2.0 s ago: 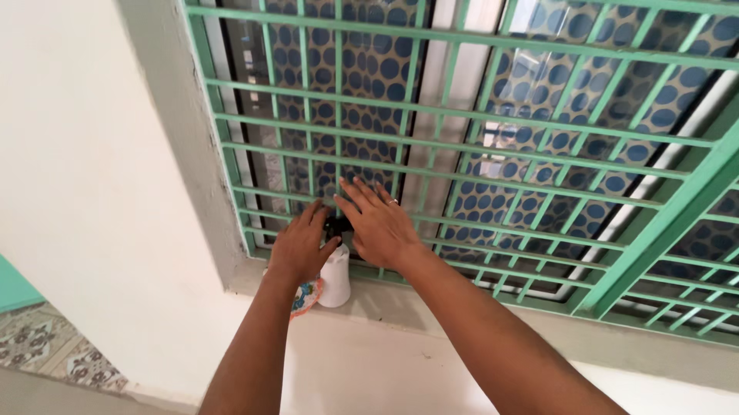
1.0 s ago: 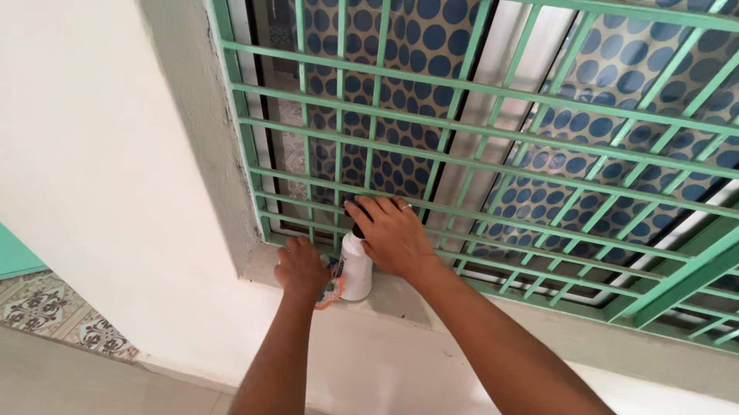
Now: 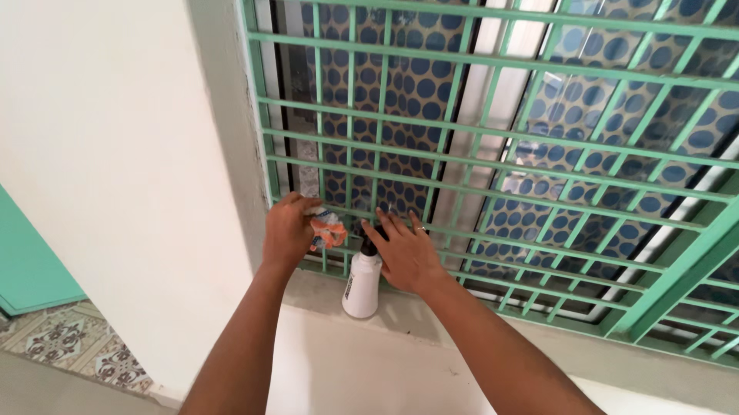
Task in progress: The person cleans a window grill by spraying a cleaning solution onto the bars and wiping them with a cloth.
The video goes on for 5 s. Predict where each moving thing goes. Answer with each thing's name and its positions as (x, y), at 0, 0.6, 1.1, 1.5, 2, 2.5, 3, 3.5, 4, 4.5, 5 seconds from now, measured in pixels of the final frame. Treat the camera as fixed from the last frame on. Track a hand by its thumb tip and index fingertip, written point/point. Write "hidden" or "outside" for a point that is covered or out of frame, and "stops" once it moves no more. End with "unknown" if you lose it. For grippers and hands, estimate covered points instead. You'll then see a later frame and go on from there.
white spray bottle with black trigger: (363, 280) (363, 280) (363, 280) (363, 280) (363, 280) (358, 277) (385, 298) (485, 283) (511, 281) (505, 258) (505, 250)
orange, blue and white patterned cloth: (326, 229) (374, 151) (367, 134) (327, 167) (315, 186) (315, 187) (337, 191) (394, 180) (412, 216) (436, 234) (436, 240)
left hand: (307, 217)/(319, 199) (356, 133)/(352, 122) (348, 131)/(360, 121) (316, 171)/(326, 148) (308, 183)/(308, 179) (303, 186)/(301, 179) (317, 187)/(324, 184) (378, 173)/(364, 178) (388, 183)/(389, 175) (453, 201)/(454, 201) (455, 225)/(455, 184)
right hand: (387, 266)/(367, 222) (358, 171)/(361, 167) (375, 126)/(364, 113) (348, 178)/(353, 158) (355, 246)/(367, 220) (356, 246)/(402, 235) (366, 257)/(394, 225) (459, 222)/(456, 206) (473, 217)/(461, 200) (465, 194)/(472, 168) (480, 188)/(487, 157)

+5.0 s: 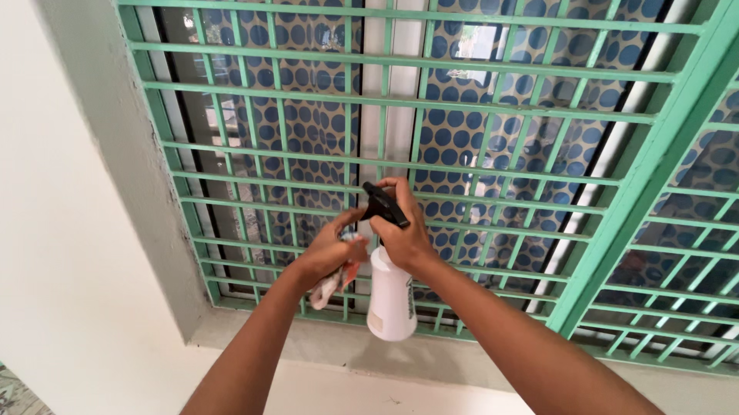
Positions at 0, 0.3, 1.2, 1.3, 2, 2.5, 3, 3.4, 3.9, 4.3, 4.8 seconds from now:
white spray bottle with black trigger: (391, 280) (385, 265) (405, 270) (410, 275) (419, 326) (418, 337) (439, 337) (439, 324) (433, 346) (384, 327) (251, 324)
orange, blue and white patterned cloth: (336, 274) (340, 305) (310, 295) (306, 267) (321, 206) (305, 202) (300, 202) (309, 212) (301, 212) (274, 217) (212, 237)
left hand: (362, 256)/(366, 214) (396, 293)/(393, 255) (314, 282)/(320, 258) (307, 271)/(306, 242) (301, 186)/(304, 194) (280, 185)/(291, 191) (299, 190)/(288, 191) (301, 199)/(299, 186) (293, 196)/(284, 177) (266, 202)/(251, 189) (197, 221)/(199, 219)
right hand: (375, 219)/(381, 189) (387, 196)/(392, 170) (406, 222)/(407, 178) (396, 230)/(398, 187) (374, 288)/(361, 261) (366, 290)/(353, 263) (375, 282)/(358, 262) (377, 257)/(371, 245) (371, 282)/(352, 262) (346, 275)/(337, 252) (239, 321)/(253, 268)

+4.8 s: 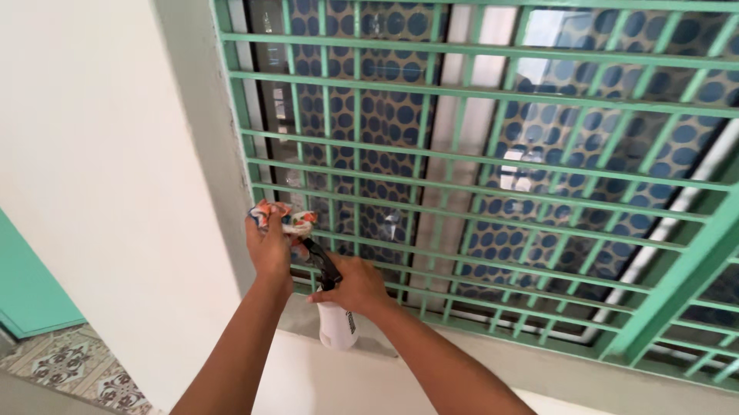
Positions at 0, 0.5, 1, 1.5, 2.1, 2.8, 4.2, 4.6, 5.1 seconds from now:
white spray bottle with black trigger: (335, 311) (285, 282) (275, 282) (267, 301) (267, 301) (267, 301) hidden hidden hidden
orange, blue and white patterned cloth: (286, 224) (264, 214) (260, 213) (300, 190) (367, 166) (361, 128) outside outside outside
left hand: (275, 208)/(275, 206) (253, 202)/(255, 197) (247, 198)/(251, 195) (288, 170)/(293, 174) (362, 172)/(359, 156) (348, 164)/(354, 137) outside outside outside
right hand: (308, 306)/(321, 256) (287, 277)/(300, 256) (294, 286)/(312, 252) (331, 189)/(339, 184) (379, 160)/(377, 164) (362, 130)/(366, 118) outside outside outside

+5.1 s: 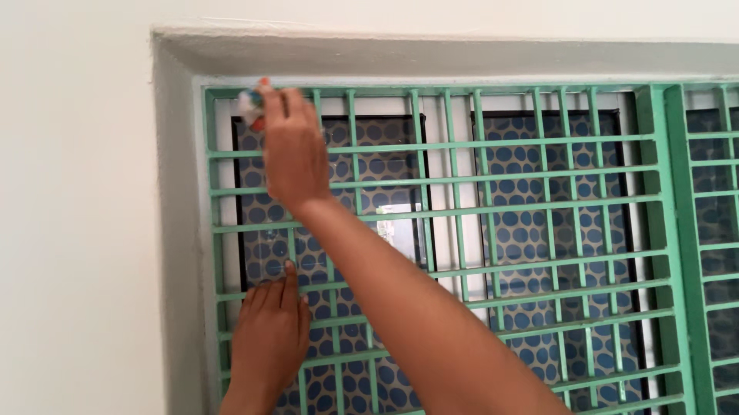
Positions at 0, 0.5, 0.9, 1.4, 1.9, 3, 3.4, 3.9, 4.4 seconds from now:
orange, blue and white patterned cloth: (254, 106) (281, 150) (273, 145) (268, 149) (274, 158) (272, 185) (271, 194) (277, 205) (276, 199)
left hand: (302, 300)/(288, 266) (286, 261)/(269, 228) (274, 211)/(242, 166) (270, 215)/(242, 175) (262, 215)/(246, 183) (248, 218)/(247, 181) stops
right hand: (276, 126)/(268, 82) (297, 117)/(300, 119) (272, 105)/(289, 118) (263, 114)/(284, 119) (270, 133)/(291, 126) (272, 174)/(292, 178) (272, 172)/(294, 178) (290, 183)/(297, 176) (272, 206)/(292, 222)

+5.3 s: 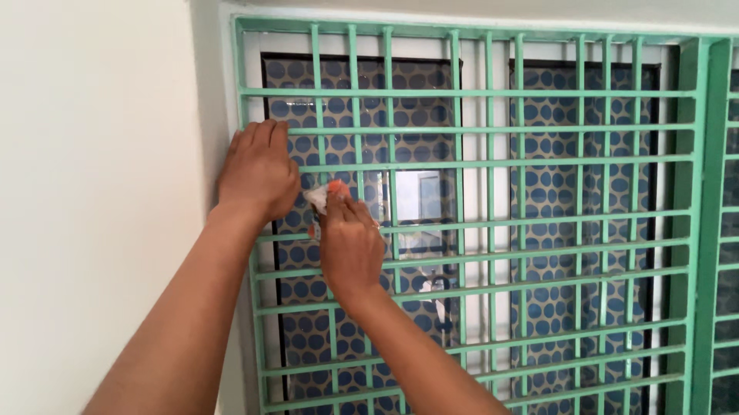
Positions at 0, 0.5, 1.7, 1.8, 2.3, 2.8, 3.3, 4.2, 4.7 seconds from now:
orange, blue and white patterned cloth: (324, 201) (319, 199) (339, 245) (331, 251) (315, 246) (316, 259) (320, 272) (319, 292) (337, 291)
left hand: (286, 160)/(281, 124) (296, 164)/(283, 123) (288, 266)/(291, 233) (289, 267)/(291, 232) (289, 272)/(292, 238) (288, 262)/(293, 237) (286, 259)/(287, 243) (282, 354)/(293, 304) (286, 346)/(291, 304)
right hand: (319, 222)/(336, 191) (326, 215)/(333, 197) (339, 259)/(350, 246) (331, 262)/(340, 247) (324, 249)/(330, 251) (323, 254)/(331, 258) (332, 274)/(334, 267) (324, 285)/(330, 286) (348, 283)/(345, 270)

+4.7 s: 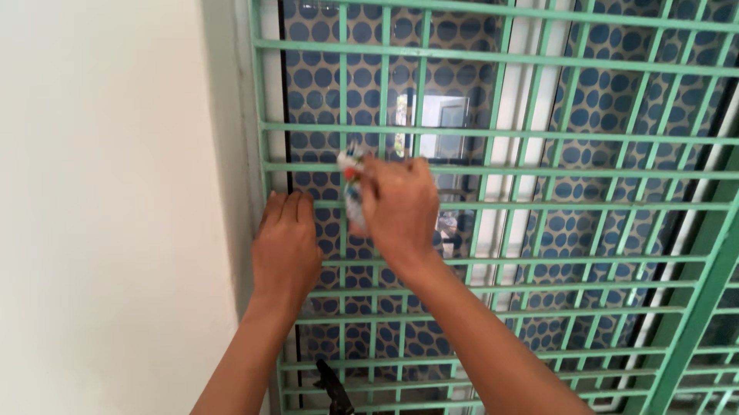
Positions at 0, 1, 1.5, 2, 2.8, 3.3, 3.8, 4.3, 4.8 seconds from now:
orange, blue and white patterned cloth: (353, 184) (319, 226) (314, 216) (310, 236) (306, 173) (329, 144) (359, 75) (336, 81) (339, 69)
left hand: (300, 236)/(306, 195) (285, 303)/(270, 241) (290, 299)/(285, 241) (291, 318)/(286, 262) (328, 223)/(307, 175) (321, 155)/(311, 125) (334, 89)/(330, 57) (311, 101)/(314, 80) (336, 76)/(345, 72)
right hand: (366, 178)/(364, 164) (326, 247)/(314, 246) (326, 239)/(318, 228) (325, 256)/(321, 250) (327, 189)/(314, 176) (345, 157)/(335, 109) (384, 176)/(386, 108) (376, 180)/(389, 105) (373, 181)/(389, 105)

